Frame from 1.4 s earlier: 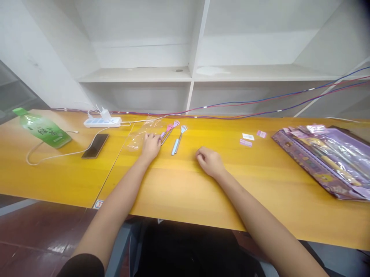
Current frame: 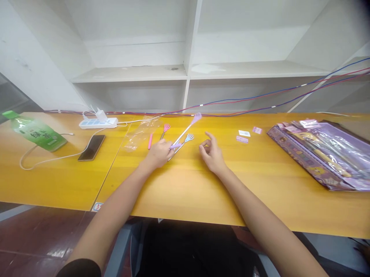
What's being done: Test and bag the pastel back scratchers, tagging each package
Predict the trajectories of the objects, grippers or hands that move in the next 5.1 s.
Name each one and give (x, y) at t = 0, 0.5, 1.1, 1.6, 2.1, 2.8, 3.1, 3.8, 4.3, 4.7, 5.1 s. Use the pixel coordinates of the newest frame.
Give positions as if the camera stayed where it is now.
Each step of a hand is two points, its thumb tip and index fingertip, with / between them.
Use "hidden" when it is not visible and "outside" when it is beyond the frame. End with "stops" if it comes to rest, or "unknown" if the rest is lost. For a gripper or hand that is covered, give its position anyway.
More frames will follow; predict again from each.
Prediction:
purple telescopic back scratcher: (183, 134) (196, 146) (200, 146) (201, 144) (200, 143) (200, 148) (195, 147) (203, 144) (201, 146) (201, 147) (199, 150)
left hand: (172, 150)/(172, 152) (177, 152)/(179, 152) (178, 151)/(182, 149) (178, 151)/(180, 148) (177, 149)/(179, 146) (184, 155)/(184, 147) (184, 155)/(186, 150) (180, 150)/(184, 148) (179, 152)/(183, 149) (180, 153)/(183, 149) (182, 155)/(186, 152)
right hand: (200, 146)/(200, 136) (207, 140)/(209, 140) (216, 138)/(217, 136) (221, 137)/(221, 136) (218, 137)/(236, 123) (217, 137)/(231, 127) (199, 147)/(199, 144) (207, 143)/(208, 147) (205, 145)/(205, 149) (205, 146)/(204, 151) (200, 148)/(199, 154)

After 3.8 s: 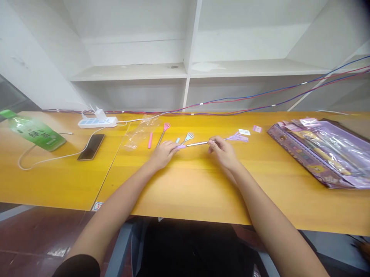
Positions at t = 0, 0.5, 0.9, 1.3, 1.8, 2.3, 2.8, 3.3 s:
purple telescopic back scratcher: (203, 143) (201, 145) (201, 146) (199, 149) (196, 142) (196, 149) (195, 150) (193, 151)
right hand: (208, 142)/(208, 146) (205, 144)/(206, 148) (205, 144)/(204, 150) (200, 147)/(199, 153) (222, 137)/(220, 132) (208, 143)/(210, 150) (206, 144)/(208, 153) (203, 145)/(206, 154)

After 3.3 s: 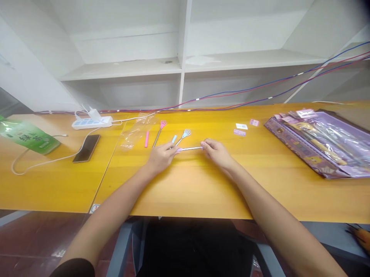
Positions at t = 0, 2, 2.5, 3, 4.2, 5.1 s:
purple telescopic back scratcher: (191, 148) (195, 156) (200, 162) (195, 153) (181, 158) (208, 160)
left hand: (179, 151)/(180, 149) (130, 158)/(125, 160) (134, 163)/(128, 164) (130, 154)/(132, 157) (180, 158)/(178, 158) (133, 156)/(125, 159)

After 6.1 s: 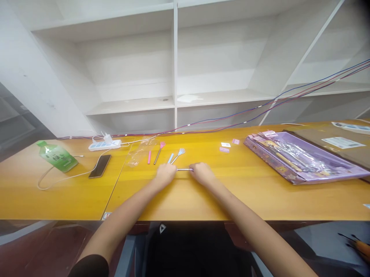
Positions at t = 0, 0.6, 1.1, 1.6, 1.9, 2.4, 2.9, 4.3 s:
purple telescopic back scratcher: (183, 169) (181, 174) (193, 172) (195, 169) (196, 155) (180, 162) (187, 166) (211, 148)
left hand: (171, 170)/(171, 173) (169, 175)/(170, 176) (133, 169)/(134, 172) (136, 165)/(136, 167) (140, 155)/(140, 158) (172, 163)/(170, 165) (178, 169)/(178, 166) (142, 162)/(135, 162)
right hand: (191, 169)/(192, 173) (189, 174)/(189, 177) (247, 171)/(249, 176) unknown

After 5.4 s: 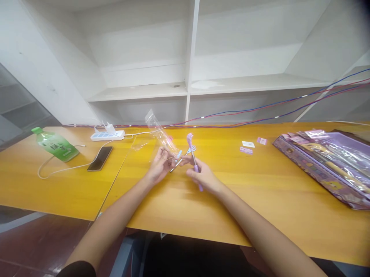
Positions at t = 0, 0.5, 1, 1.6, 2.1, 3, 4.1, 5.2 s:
purple telescopic back scratcher: (195, 162) (198, 162) (204, 153) (197, 163) (197, 163) (190, 167) (167, 156) (165, 155)
clear plastic packaging sleeve: (161, 136) (156, 151) (141, 149) (139, 150) (142, 149) (152, 147) (156, 152) (162, 153)
left hand: (169, 151)/(168, 154) (181, 168)/(180, 154) (177, 162)/(169, 150) (175, 161)/(167, 149) (174, 161)/(167, 150) (181, 163)/(179, 159) (180, 163)/(174, 158) (189, 174)/(185, 168)
right hand: (186, 169)/(183, 161) (191, 164)/(188, 166) (200, 157)/(202, 163) (196, 165)/(193, 171) (196, 165)/(193, 171) (189, 168)/(189, 175) (191, 165)/(191, 165) (188, 173)/(187, 173)

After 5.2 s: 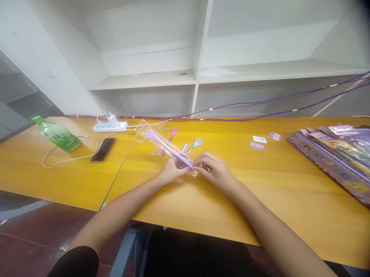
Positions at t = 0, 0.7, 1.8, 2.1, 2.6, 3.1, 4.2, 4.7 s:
purple telescopic back scratcher: (170, 148) (175, 145) (176, 148) (176, 148) (176, 148) (181, 149) (194, 193) (194, 202)
clear plastic packaging sleeve: (167, 146) (173, 145) (173, 143) (173, 143) (174, 144) (178, 144) (194, 190) (193, 197)
left hand: (195, 168)/(190, 162) (188, 159)/(190, 160) (195, 173)/(195, 168) (196, 176)/(196, 169) (197, 177)/(195, 170) (196, 175)/(194, 169) (187, 157)/(188, 147) (185, 153)/(183, 153)
right hand: (195, 168)/(193, 167) (199, 167)/(191, 167) (193, 168)/(194, 169) (193, 170)/(193, 170) (190, 170)/(195, 162) (193, 170)/(198, 168) (188, 179)/(193, 181) (184, 188)/(189, 187)

